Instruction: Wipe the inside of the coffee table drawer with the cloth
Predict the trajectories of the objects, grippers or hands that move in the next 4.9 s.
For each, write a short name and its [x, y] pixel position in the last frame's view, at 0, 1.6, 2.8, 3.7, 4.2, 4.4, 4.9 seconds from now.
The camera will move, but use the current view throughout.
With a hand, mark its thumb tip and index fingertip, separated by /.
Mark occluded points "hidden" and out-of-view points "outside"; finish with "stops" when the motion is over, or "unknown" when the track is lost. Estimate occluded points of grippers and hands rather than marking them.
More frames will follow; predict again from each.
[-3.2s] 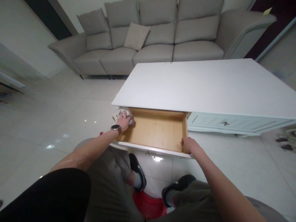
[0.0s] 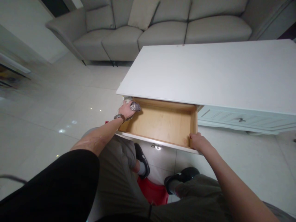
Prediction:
brown and cream patterned cloth: [131, 105] [123, 124] hidden [188, 141] [138, 130] [132, 127] [151, 119]
left hand: [136, 110]/[134, 103] [117, 125]/[123, 121] unknown

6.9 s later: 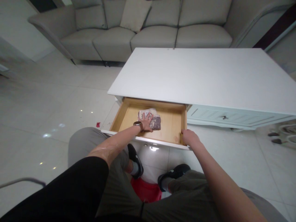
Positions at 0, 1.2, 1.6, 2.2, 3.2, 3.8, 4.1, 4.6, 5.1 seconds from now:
brown and cream patterned cloth: [150, 119] [150, 119] [150, 119] [150, 119] [150, 119] [172, 123] [172, 122] [145, 114] [133, 119]
left hand: [153, 132]/[153, 115] [153, 132]/[153, 115] [153, 132]/[153, 115] [153, 132]/[153, 114] [154, 132]/[153, 115] [173, 136]/[177, 119] [174, 135]/[179, 119] [146, 125]/[148, 110] [137, 129]/[136, 115]

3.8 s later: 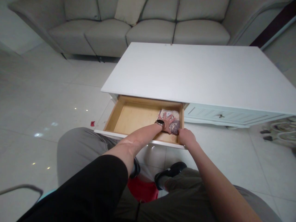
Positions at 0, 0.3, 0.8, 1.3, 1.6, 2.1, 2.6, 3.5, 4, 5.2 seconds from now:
brown and cream patterned cloth: [169, 121] [170, 121] [142, 113] [129, 118] [130, 120] [153, 122] [169, 127] [143, 113] [129, 118] [152, 124]
left hand: [170, 135]/[174, 118] [171, 134]/[176, 118] [143, 124]/[145, 108] [133, 128]/[133, 114] [136, 129]/[134, 116] [158, 133]/[157, 118] [174, 140]/[176, 125] [144, 123]/[147, 109] [130, 130]/[132, 116] [155, 137]/[157, 122]

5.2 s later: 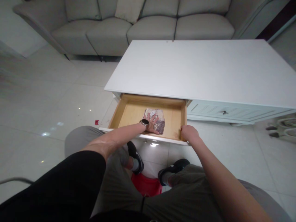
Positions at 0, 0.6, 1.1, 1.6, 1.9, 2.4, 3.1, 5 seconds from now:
brown and cream patterned cloth: [154, 121] [172, 123] [170, 114] [133, 109] [132, 114] [133, 119] [154, 122] [133, 111]
left hand: [158, 134]/[159, 120] [176, 136]/[178, 123] [173, 125]/[174, 110] [138, 119]/[136, 105] [137, 121]/[134, 110] [136, 128]/[136, 116] [158, 133]/[158, 120] [137, 119]/[134, 110]

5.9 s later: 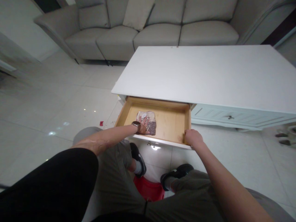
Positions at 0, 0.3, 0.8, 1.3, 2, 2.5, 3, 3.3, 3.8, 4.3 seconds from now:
brown and cream patterned cloth: [147, 123] [156, 125] [175, 129] [175, 129] [175, 128] [174, 118] [138, 112] [136, 117] [136, 122] [147, 121]
left hand: [150, 134]/[150, 121] [159, 136]/[159, 123] [178, 142]/[178, 127] [179, 142]/[179, 127] [178, 140]/[179, 125] [178, 127]/[176, 114] [143, 121]/[140, 109] [140, 127]/[137, 115] [139, 134]/[138, 120] [151, 134]/[149, 120]

